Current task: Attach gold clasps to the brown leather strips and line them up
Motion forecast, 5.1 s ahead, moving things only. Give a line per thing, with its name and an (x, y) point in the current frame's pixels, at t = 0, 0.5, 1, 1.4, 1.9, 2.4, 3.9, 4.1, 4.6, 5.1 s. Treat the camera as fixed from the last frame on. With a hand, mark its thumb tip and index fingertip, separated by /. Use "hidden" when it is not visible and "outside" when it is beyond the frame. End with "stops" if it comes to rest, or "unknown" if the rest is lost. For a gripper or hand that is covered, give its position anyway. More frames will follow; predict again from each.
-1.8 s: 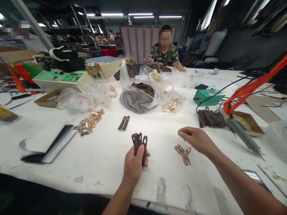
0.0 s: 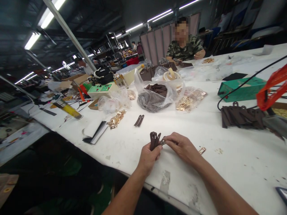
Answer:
bunch of brown leather strips: (154, 141) (156, 142) (156, 143) (156, 143) (157, 151) (144, 143) (153, 141) (155, 142) (153, 139) (151, 137)
brown leather strip: (161, 143) (165, 143) (164, 146) (163, 146) (163, 146) (144, 125) (144, 120) stops
brown leather strip: hidden hidden hidden hidden hidden (147, 139) (159, 139) (162, 140) (160, 138) (157, 136)
gold clasp: hidden hidden hidden hidden hidden hidden (185, 147) (184, 147) (169, 133) (164, 138)
left hand: (162, 146)/(162, 144) (164, 147)/(164, 146) (165, 148)/(164, 148) (164, 147)/(163, 148) (159, 149)/(162, 149) (146, 141)/(151, 146) (157, 143)/(159, 150) (160, 144)/(161, 145) (159, 142)/(159, 142) (158, 140)/(159, 140)
right hand: (167, 142)/(163, 142) (169, 142)/(165, 137) (168, 142)/(167, 144) (167, 143)/(169, 147) (162, 140)/(162, 141) (145, 117)/(145, 116) (186, 142)/(186, 143) (187, 148)/(187, 149) (171, 135)/(169, 135) (165, 135)/(165, 139)

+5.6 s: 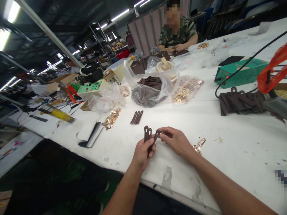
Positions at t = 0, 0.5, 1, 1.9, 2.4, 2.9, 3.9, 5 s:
bunch of brown leather strips: (148, 135) (149, 135) (150, 136) (151, 136) (152, 137) (153, 140) (143, 140) (139, 138)
brown leather strip: (155, 138) (156, 142) (158, 137) (158, 139) (159, 139) (159, 140) (146, 123) (143, 117)
gold clasp: (160, 134) (161, 142) (164, 130) (161, 134) (162, 138) (161, 138) hidden hidden
left hand: (154, 138)/(155, 138) (153, 137)/(157, 140) (158, 141)/(158, 142) (160, 140)/(159, 140) (161, 141)/(160, 141) (161, 141)/(161, 144) (144, 140)/(150, 137) (144, 140)/(147, 140)
right hand: (160, 135)/(158, 132) (161, 137)/(162, 141) (165, 130)/(164, 127) (162, 135)/(160, 132) (164, 137)/(164, 139) (163, 136)/(162, 137) (144, 114)/(145, 113) (143, 128)/(144, 129)

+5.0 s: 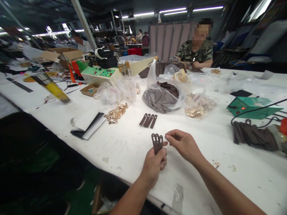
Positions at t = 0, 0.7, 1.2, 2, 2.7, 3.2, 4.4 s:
bunch of brown leather strips: (157, 144) (169, 147) (166, 146) (179, 147) (178, 160) (178, 160) (181, 159)
left hand: (165, 149)/(166, 149) (177, 157)/(174, 161) (170, 152)/(168, 142) (187, 158)/(185, 158) (184, 160)/(182, 157) (180, 157)/(184, 157) (184, 160)/(186, 157)
right hand: (166, 134)/(165, 135) (178, 154)/(177, 157) (181, 177)/(182, 186) (180, 149)/(176, 145) (183, 150)/(176, 142) (184, 151)/(177, 145) (187, 144)/(178, 145)

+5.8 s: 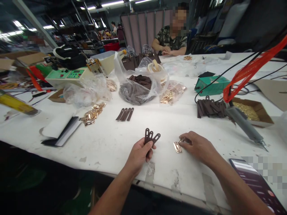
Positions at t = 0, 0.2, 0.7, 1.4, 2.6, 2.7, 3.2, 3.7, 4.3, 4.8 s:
bunch of brown leather strips: (150, 139) (150, 139) (146, 142) (136, 137) (135, 134) (135, 133) (136, 135) (137, 143) (127, 141) (126, 140)
brown leather strip: (156, 139) (155, 140) (152, 141) (143, 136) (141, 133) (141, 132) (142, 136) (141, 138) (139, 128) (131, 116)
gold clasp: (182, 140) (183, 140) (183, 142) (152, 135) (143, 131) (143, 130) (144, 134) (143, 133) hidden hidden
left hand: (152, 141)/(154, 147) (152, 142)/(153, 147) (149, 145)/(150, 149) (140, 140)/(141, 144) (142, 135)/(142, 139) (143, 135)/(142, 139) (143, 137)/(143, 141) (143, 138)/(143, 140) (131, 137)/(134, 135) (128, 136)/(133, 139)
right hand: (182, 143)/(180, 140) (184, 142)/(180, 138) (184, 144)/(183, 143) (152, 135)/(152, 132) (144, 129)/(143, 129) (144, 129)/(144, 128) (145, 131)/(145, 135) (145, 131)/(144, 134) (139, 118)/(140, 117) (131, 110)/(132, 109)

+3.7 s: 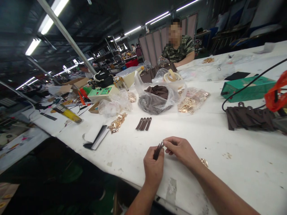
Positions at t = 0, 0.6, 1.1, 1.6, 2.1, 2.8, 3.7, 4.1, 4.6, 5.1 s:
bunch of brown leather strips: (157, 153) (147, 150) (146, 149) (153, 151) (160, 154) (157, 152) (162, 154) (164, 155) (162, 160) (164, 151)
brown leather strip: (160, 148) (158, 138) (151, 125) stops
brown leather strip: hidden hidden hidden hidden (162, 153) (163, 151) (170, 154) (171, 156) (167, 157) (171, 164)
gold clasp: hidden hidden hidden hidden (200, 164) (165, 148) (172, 153) (172, 155) (167, 154) (172, 150)
left hand: (163, 149)/(163, 151) (151, 147)/(153, 145) (148, 145)/(153, 148) unknown
right hand: (164, 141)/(163, 144) (158, 127)/(159, 126) (150, 118)/(150, 118) (169, 127)/(170, 129) (203, 170)/(197, 163) (169, 149)/(167, 148) (173, 151)/(176, 153) (173, 153)/(179, 156) (169, 152)/(170, 150) (174, 149)/(169, 146)

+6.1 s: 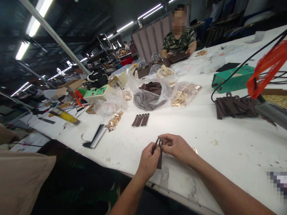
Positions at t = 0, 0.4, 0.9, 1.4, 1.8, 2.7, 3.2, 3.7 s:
bunch of brown leather strips: (154, 148) (155, 148) (155, 150) (145, 143) (147, 144) (152, 141) (151, 145) (155, 140)
brown leather strip: (160, 155) (160, 155) (160, 156) (152, 131) (146, 120) stops
gold clasp: hidden hidden hidden hidden hidden (183, 155) (166, 141) (161, 133)
left hand: (160, 146)/(161, 151) (160, 147)/(161, 152) (160, 148)/(160, 153) (145, 146)/(150, 148) (145, 144)/(152, 150) (152, 145)/(155, 143) (151, 144)/(154, 141) (153, 142)/(157, 141)
right hand: (161, 147)/(157, 140) (162, 147)/(157, 141) (163, 144)/(159, 144) (153, 122)/(154, 124) (146, 113)/(148, 115) (186, 157)/(186, 157) (167, 143)/(166, 141) (162, 135)/(160, 130)

